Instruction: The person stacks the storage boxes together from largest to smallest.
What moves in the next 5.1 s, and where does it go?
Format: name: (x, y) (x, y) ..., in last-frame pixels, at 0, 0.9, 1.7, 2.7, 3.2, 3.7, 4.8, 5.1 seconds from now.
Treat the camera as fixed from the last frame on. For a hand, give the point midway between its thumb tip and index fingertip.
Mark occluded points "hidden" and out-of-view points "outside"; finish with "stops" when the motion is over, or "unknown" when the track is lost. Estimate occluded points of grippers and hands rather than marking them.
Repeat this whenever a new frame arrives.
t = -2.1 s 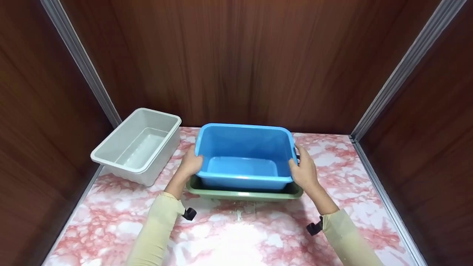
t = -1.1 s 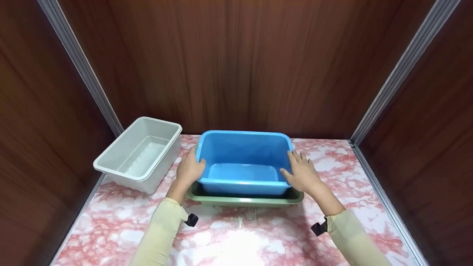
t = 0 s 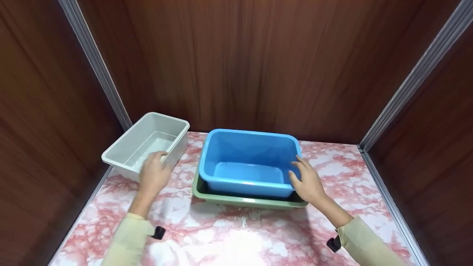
light grey plastic tub: (147, 146) (148, 148) (148, 148) (148, 149) (146, 149) (145, 149) (145, 156) (145, 159)
left hand: (172, 154) (123, 161) (142, 157) (159, 172) (161, 168) (161, 168) (163, 177) (163, 180)
right hand: (294, 165) (305, 165) (303, 166) (302, 170) stops

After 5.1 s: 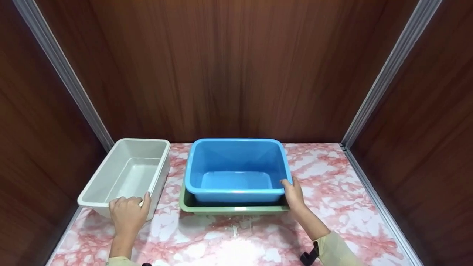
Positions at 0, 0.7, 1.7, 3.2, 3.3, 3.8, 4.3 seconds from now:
left hand: (148, 197) (151, 200) (151, 203) stops

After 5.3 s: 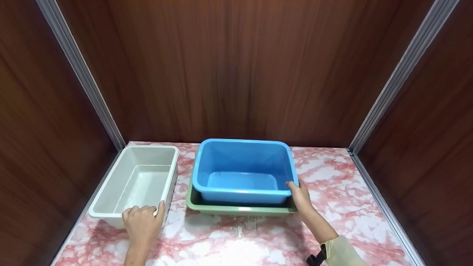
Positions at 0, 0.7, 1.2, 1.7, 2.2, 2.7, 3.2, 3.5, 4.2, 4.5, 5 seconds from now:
left hand: (163, 206) (165, 207) (165, 208) (147, 201) (119, 212) stops
right hand: (294, 178) (293, 179) (294, 179) (295, 177) (294, 179) (298, 176) (279, 159) (260, 150) (209, 162) (200, 163) (191, 160)

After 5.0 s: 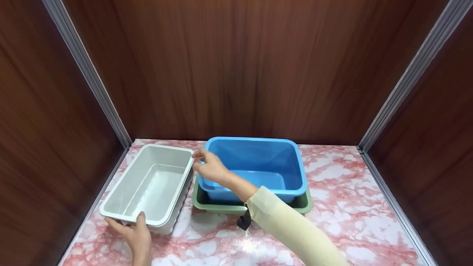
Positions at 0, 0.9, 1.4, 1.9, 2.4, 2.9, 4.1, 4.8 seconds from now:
light grey plastic tub: (150, 188) (151, 187) (152, 189) (152, 190) (152, 193) (152, 195) (141, 185) (139, 172)
left hand: (127, 212) (127, 213) (129, 216) (129, 219) (129, 221) (129, 222) (112, 211) (99, 196)
right hand: (197, 158) (186, 154) (184, 153) (180, 156) (180, 158) (183, 158) (180, 145) (189, 128)

